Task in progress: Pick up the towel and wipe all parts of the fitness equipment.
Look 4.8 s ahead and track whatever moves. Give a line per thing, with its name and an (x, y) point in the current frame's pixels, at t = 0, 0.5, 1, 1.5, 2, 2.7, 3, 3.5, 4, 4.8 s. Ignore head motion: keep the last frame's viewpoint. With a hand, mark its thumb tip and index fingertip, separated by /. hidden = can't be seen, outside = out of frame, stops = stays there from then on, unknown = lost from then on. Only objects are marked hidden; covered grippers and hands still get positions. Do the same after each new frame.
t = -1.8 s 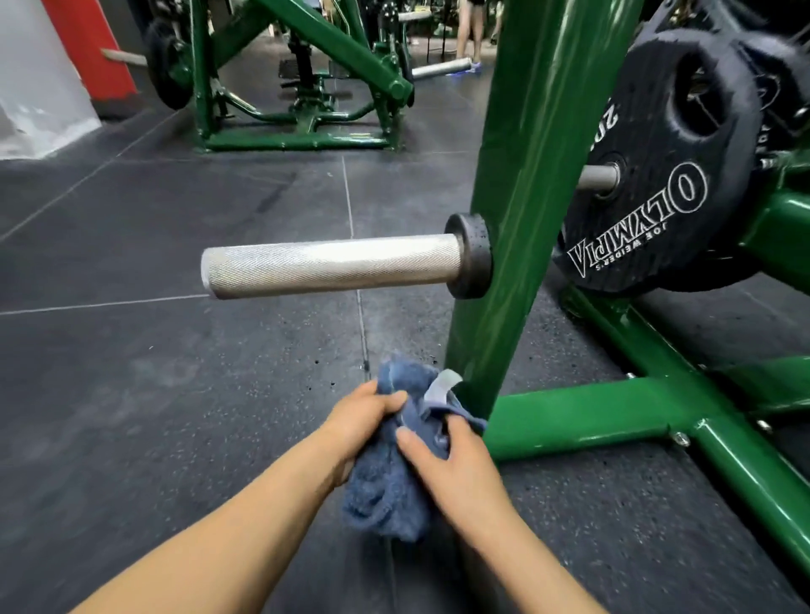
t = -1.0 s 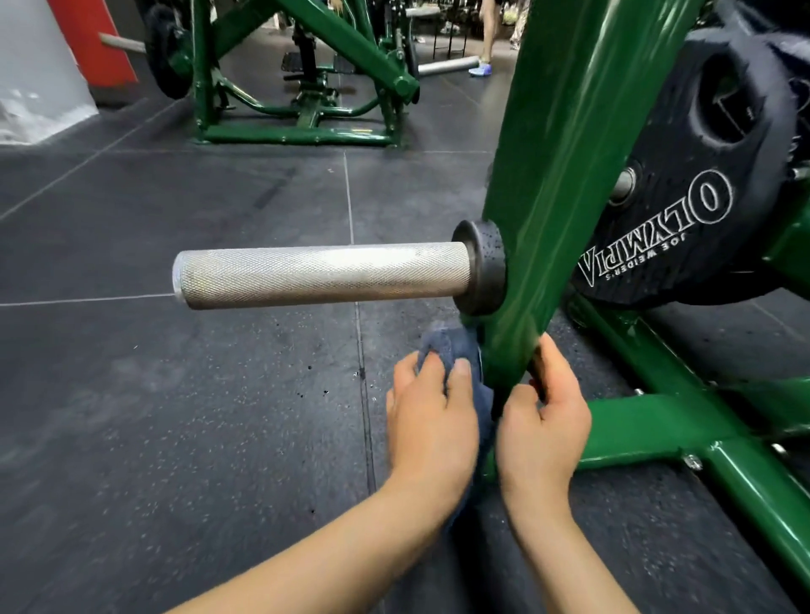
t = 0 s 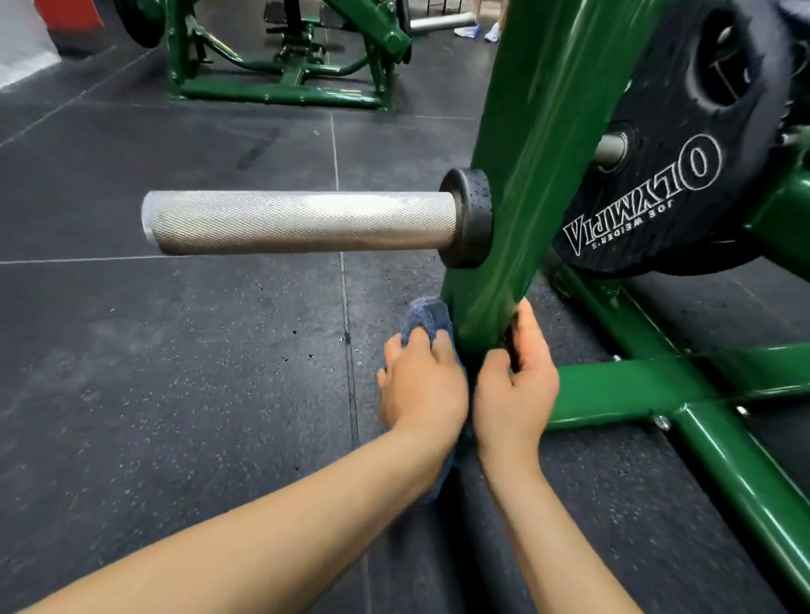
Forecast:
blue towel: (433, 332) (423, 450) (421, 452) (438, 495) (435, 513) (557, 425) (669, 346) (622, 317) (527, 300) (532, 305)
left hand: (433, 333)/(431, 347) (418, 381)/(410, 389) (410, 382)/(416, 397) (420, 427)/(412, 437) (441, 431)/(425, 441) (545, 335)/(535, 354) (668, 354)/(640, 350) (601, 301)/(609, 305) (457, 244)/(447, 196) (425, 231)/(425, 213)
right hand: (498, 357)/(515, 292) (457, 328)/(486, 301) (461, 330)/(483, 304) (462, 331)/(484, 305) (463, 343)/(498, 305) (567, 451)/(552, 410) (674, 304)/(641, 306) (629, 314)/(636, 297) (551, 169)/(519, 183) (551, 191)/(529, 207)

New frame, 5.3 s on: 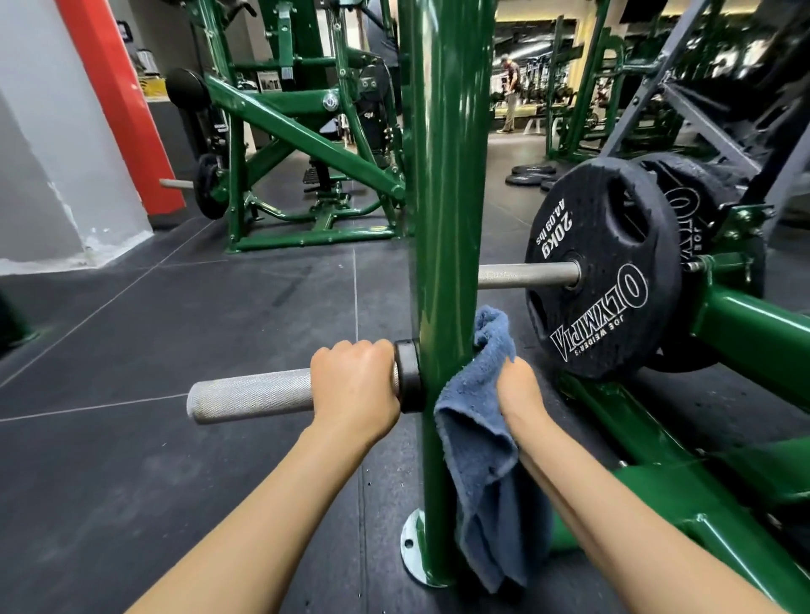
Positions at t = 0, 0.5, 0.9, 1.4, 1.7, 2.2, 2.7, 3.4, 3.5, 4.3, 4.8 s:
blue towel: (487, 443) (479, 429) (477, 439) (526, 342) (450, 379) (457, 324) (432, 222) (444, 163) (441, 189) (389, 237) outside
left hand: (380, 377)/(382, 366) (384, 386)/(384, 339) (443, 382)/(417, 289) (410, 327)/(441, 353) (367, 280)/(422, 317) (408, 137)/(421, 172) (390, 6)/(438, 59) (397, 23)/(432, 46) (394, 13)/(438, 41) (403, 168)/(452, 215) (321, 304)/(333, 298)
right hand: (491, 347)/(479, 362) (479, 328)/(461, 337) (477, 327)/(467, 321) (418, 294)/(477, 238) (429, 350)/(483, 347) (415, 265)/(506, 265) (414, 56)/(508, 72) (414, 27)/(536, 22) (413, 97)/(530, 78) (330, 98)/(431, 155) (334, 24)/outside

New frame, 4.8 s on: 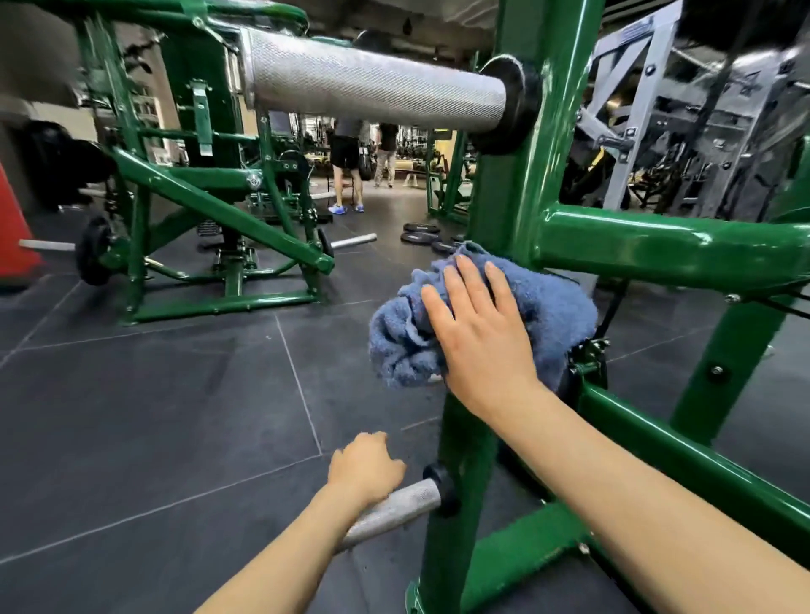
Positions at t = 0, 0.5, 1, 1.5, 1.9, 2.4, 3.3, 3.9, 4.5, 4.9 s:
blue towel: (487, 319) (465, 461) (460, 506) (451, 488) (471, 574) (435, 523) (420, 528) (413, 521) (410, 521) (382, 533)
left hand: (393, 459)/(385, 444) (390, 519)/(365, 503) (371, 526)/(365, 503) (390, 515)/(365, 500) (389, 518)/(365, 503) (366, 518)/(365, 503) (341, 538)/(322, 490) (339, 541)/(325, 504) (299, 603)/(310, 539) (287, 598)/(314, 575)
right hand: (451, 341)/(434, 292) (422, 477)/(405, 425) (442, 552)/(434, 490) (414, 497)/(410, 472) (471, 612)/(455, 555) (428, 568)/(424, 501) (424, 584)/(412, 513) (404, 545)/(394, 505) (396, 563)/(375, 509) (357, 582)/(327, 541)

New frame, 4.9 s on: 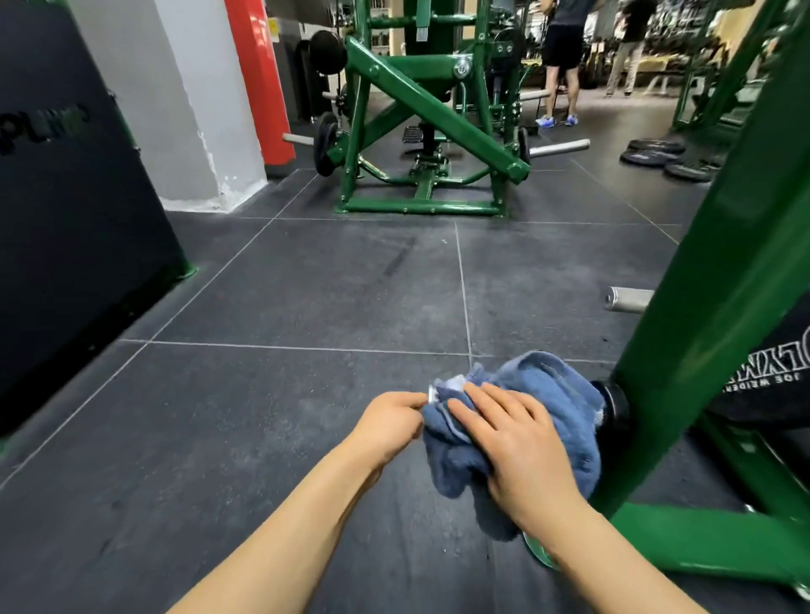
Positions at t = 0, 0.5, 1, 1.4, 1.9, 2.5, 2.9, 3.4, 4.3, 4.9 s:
blue towel: (519, 424) (542, 427) (439, 462) (382, 410) (455, 462) (423, 510) (441, 436) (381, 408) (496, 326) (517, 357)
left hand: (411, 434)/(439, 429) (449, 443)/(421, 377) (443, 395)/(422, 361) (377, 356)/(388, 348) (446, 379)/(421, 359) (413, 405)/(406, 417) (421, 364)/(419, 372) (461, 365)/(450, 367) (523, 284)/(525, 290) (462, 388)/(475, 388)
right hand: (480, 456)/(458, 405) (499, 438)/(476, 398) (430, 408)/(423, 378) (422, 385)/(438, 345) (455, 398)/(451, 396) (457, 397)/(460, 398) (456, 398)/(459, 397) (491, 395)/(485, 346) (456, 348)/(512, 310) (519, 370)/(545, 358)

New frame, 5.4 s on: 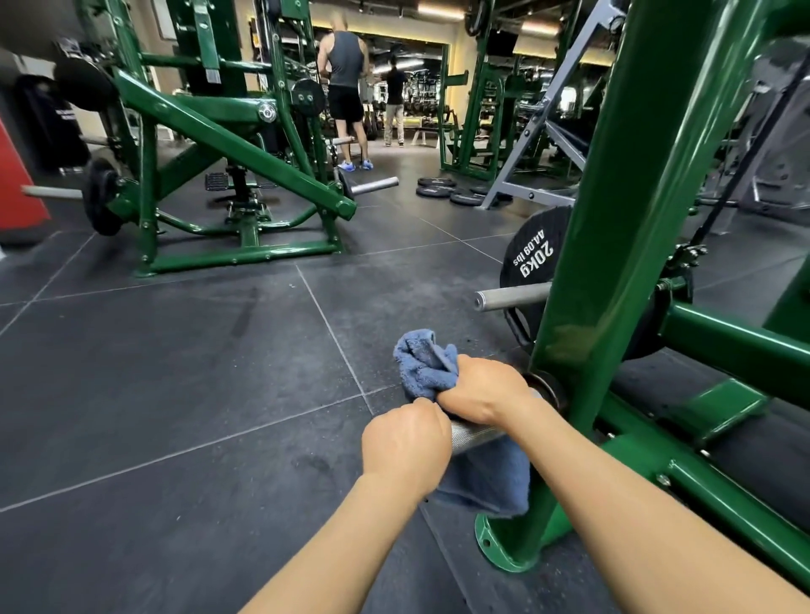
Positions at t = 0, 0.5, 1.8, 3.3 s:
blue towel: (456, 411) (505, 351) (517, 461) (498, 399)
left hand: (418, 423)/(427, 417) (468, 312)/(490, 350) (474, 402)/(465, 407) (438, 446)/(429, 426)
right hand: (442, 393)/(456, 380) (486, 328)/(484, 342) (521, 434)/(510, 448) (505, 445)/(519, 401)

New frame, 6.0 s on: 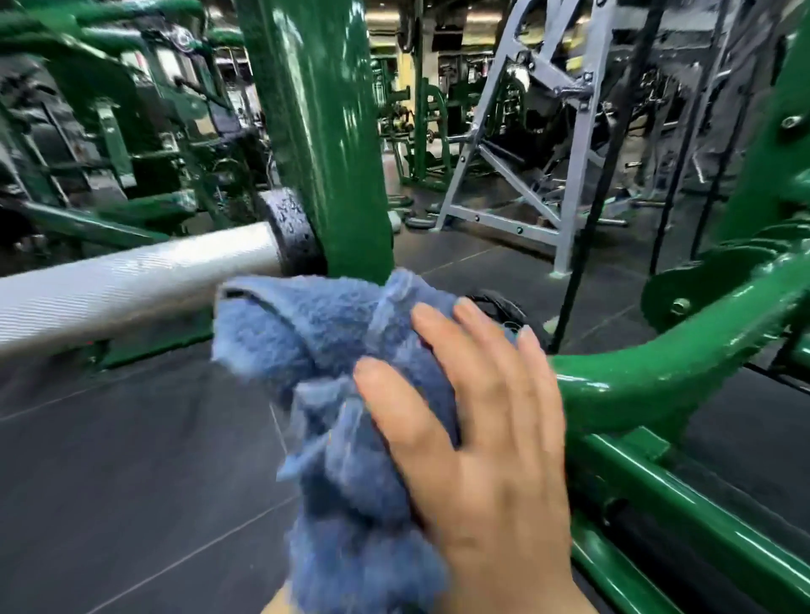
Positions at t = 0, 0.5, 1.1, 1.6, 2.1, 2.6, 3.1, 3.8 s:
blue towel: hidden (486, 344) (500, 305) (523, 286) (595, 285) (665, 282) (783, 255) (723, 243)

